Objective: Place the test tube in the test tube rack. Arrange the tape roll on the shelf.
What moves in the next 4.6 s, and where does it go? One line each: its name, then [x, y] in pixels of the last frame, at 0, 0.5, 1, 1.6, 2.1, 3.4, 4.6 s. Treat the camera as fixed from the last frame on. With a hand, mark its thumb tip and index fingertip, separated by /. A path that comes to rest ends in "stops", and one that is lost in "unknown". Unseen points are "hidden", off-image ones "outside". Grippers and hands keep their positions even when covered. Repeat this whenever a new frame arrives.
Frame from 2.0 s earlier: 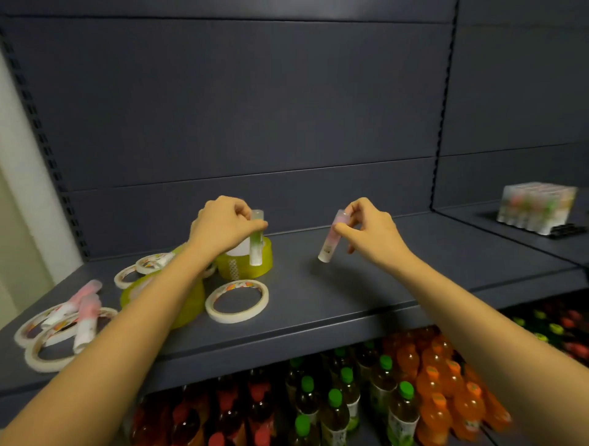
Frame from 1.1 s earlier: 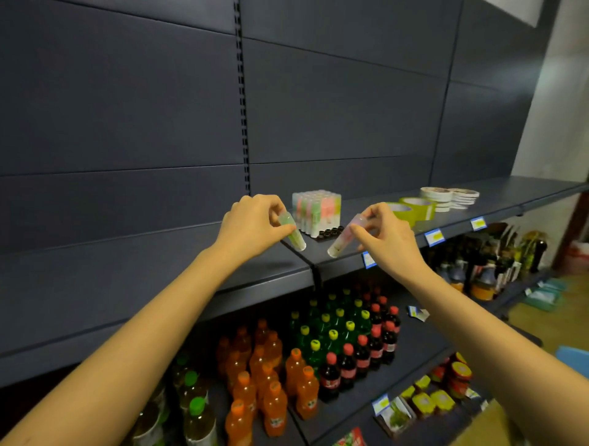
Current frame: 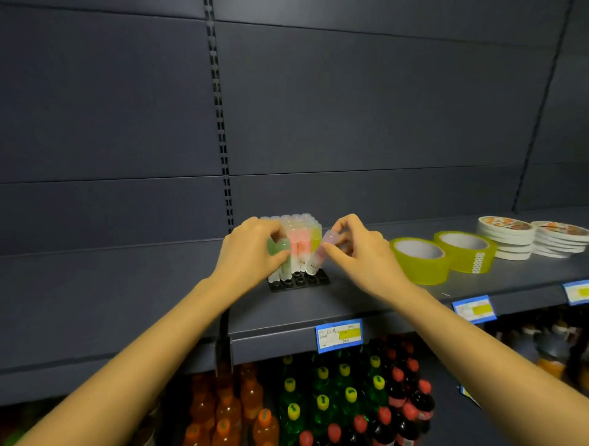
lilac glue tube: [321, 253] [301, 251] [304, 258] hidden hidden hidden hidden
thin white tape roll: outside outside outside outside outside outside [155, 320]
wide yellow tape roll: outside outside outside outside outside outside [267, 348]
left hand: [288, 247]/[282, 238] [282, 240]/[276, 227] [213, 258]/[205, 251] outside outside outside [155, 296]/[100, 309]
right hand: [322, 244]/[333, 236] [299, 234]/[305, 224] [305, 226]/[306, 228] [58, 319]/[49, 295] outside outside [311, 318]/[340, 354]

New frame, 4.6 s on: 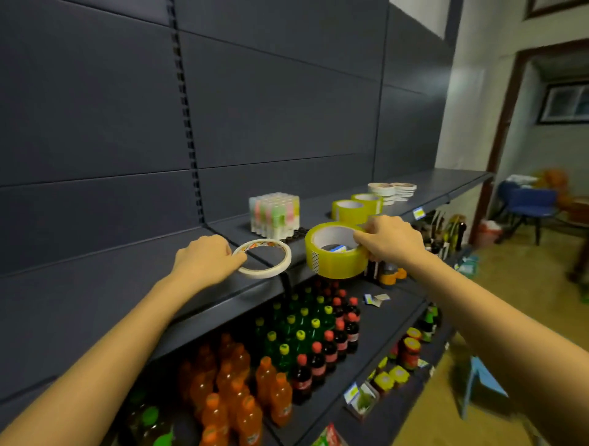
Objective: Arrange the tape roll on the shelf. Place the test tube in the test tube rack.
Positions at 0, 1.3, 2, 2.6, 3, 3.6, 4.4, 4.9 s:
thin white tape roll: [262, 258] [332, 180] [379, 172] [383, 183] stops
wide yellow tape roll: [337, 250] [351, 198] stops
left hand: [240, 251]/[218, 263] [321, 174]/[314, 185] [368, 170]/[369, 174] [373, 169]/[362, 173] [347, 175]/[333, 174] [281, 254]/[251, 258] outside outside
right hand: [354, 229]/[370, 242] [358, 182]/[362, 193] [401, 169]/[397, 171] [392, 169]/[387, 170] [361, 168]/[352, 164] [286, 228]/[265, 219] outside outside

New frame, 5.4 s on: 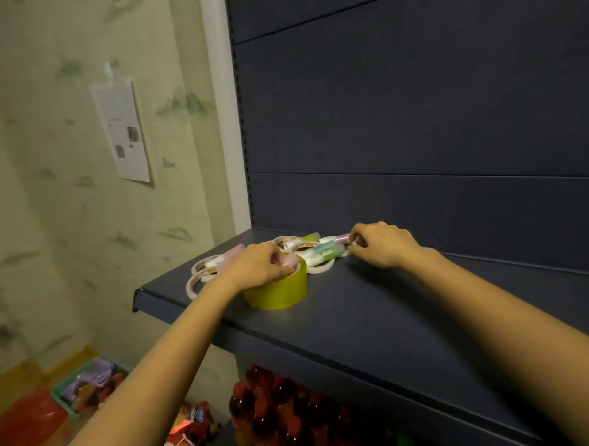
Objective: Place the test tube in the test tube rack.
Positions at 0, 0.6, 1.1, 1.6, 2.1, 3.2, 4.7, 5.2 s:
pink glue tube: [289, 263] [285, 225] [343, 222] outside hidden hidden hidden hidden
green glue tube: [327, 255] [324, 255] [385, 241] outside hidden hidden hidden hidden
left hand: [294, 263]/[281, 264] [294, 220]/[289, 217] [350, 216]/[344, 206] outside unknown
right hand: [348, 243]/[350, 235] [331, 242]/[340, 256] [402, 218]/[410, 228] outside unknown

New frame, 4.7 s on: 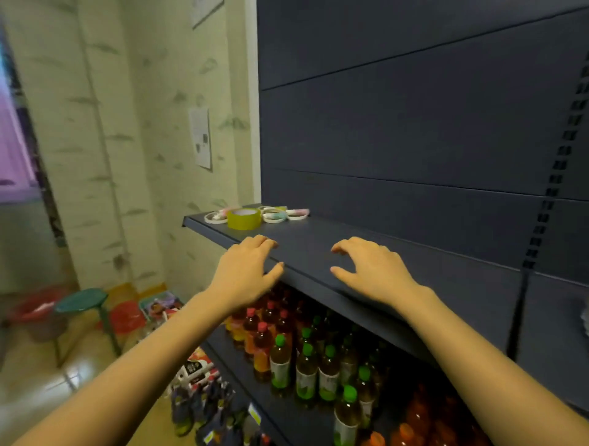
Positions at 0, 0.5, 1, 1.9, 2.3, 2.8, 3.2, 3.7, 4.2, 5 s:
pink glue tube: hidden hidden hidden [221, 214] [236, 184] [296, 217] [375, 255] [528, 316] outside outside
teal glue tube: [275, 216] [275, 216] [275, 216] [261, 195] [267, 199] [326, 235] [443, 296] outside outside outside
left hand: [284, 259]/[278, 238] [203, 236]/[204, 226] [215, 207]/[215, 204] [233, 205]/[222, 208] [242, 176]/[240, 177] [300, 207]/[303, 206] [383, 241]/[385, 241] [542, 297]/[552, 293] outside outside
right hand: [328, 262]/[328, 240] [259, 228]/[264, 219] [273, 211]/[277, 204] [261, 189]/[266, 185] [270, 193]/[276, 187] [329, 224]/[341, 216] [446, 279]/[469, 268] outside outside outside

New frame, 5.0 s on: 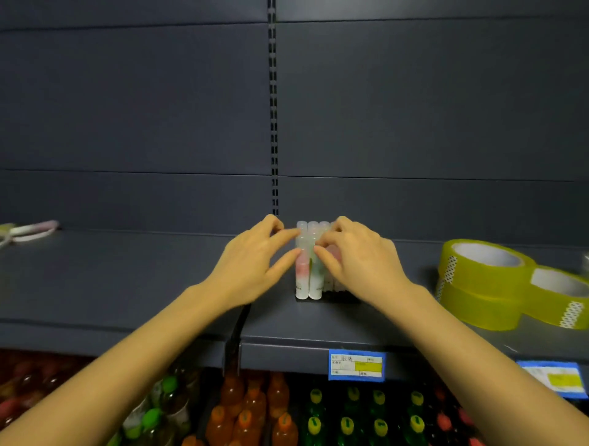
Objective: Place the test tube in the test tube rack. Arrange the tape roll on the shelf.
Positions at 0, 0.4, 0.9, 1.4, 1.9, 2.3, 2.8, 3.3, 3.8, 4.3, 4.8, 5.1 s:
wide yellow tape roll: outside outside outside outside outside outside outside outside [50, 269] [206, 341] [471, 333] outside
thin white tape roll: outside outside outside outside outside outside outside outside [60, 322] outside outside outside
left hand: [299, 246]/[300, 224] [212, 268]/[201, 242] outside outside outside outside outside outside [24, 236]/[7, 248] [176, 291]/[134, 307] [418, 285]/[381, 301] [544, 229]/[505, 250]
right hand: [312, 244]/[318, 242] [272, 245]/[275, 224] [38, 315]/[35, 283] outside outside outside outside/[27, 235] [20, 242]/[12, 261] [80, 320]/[52, 371] outside outside outside

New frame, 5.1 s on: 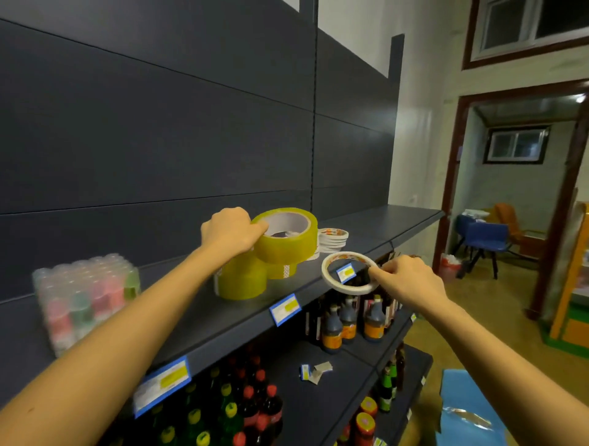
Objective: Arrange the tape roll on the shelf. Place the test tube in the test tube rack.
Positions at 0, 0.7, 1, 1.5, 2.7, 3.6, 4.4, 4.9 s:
thin white tape roll: [350, 272] [353, 224] [345, 218] [341, 228] hidden hidden hidden hidden
left hand: [260, 220]/[245, 238] [264, 221]/[256, 229] [264, 228]/[247, 229] [250, 223]/[231, 219] unknown
right hand: [366, 262]/[381, 284] [361, 220]/[373, 232] [353, 215]/[359, 226] [318, 211]/[321, 210] unknown

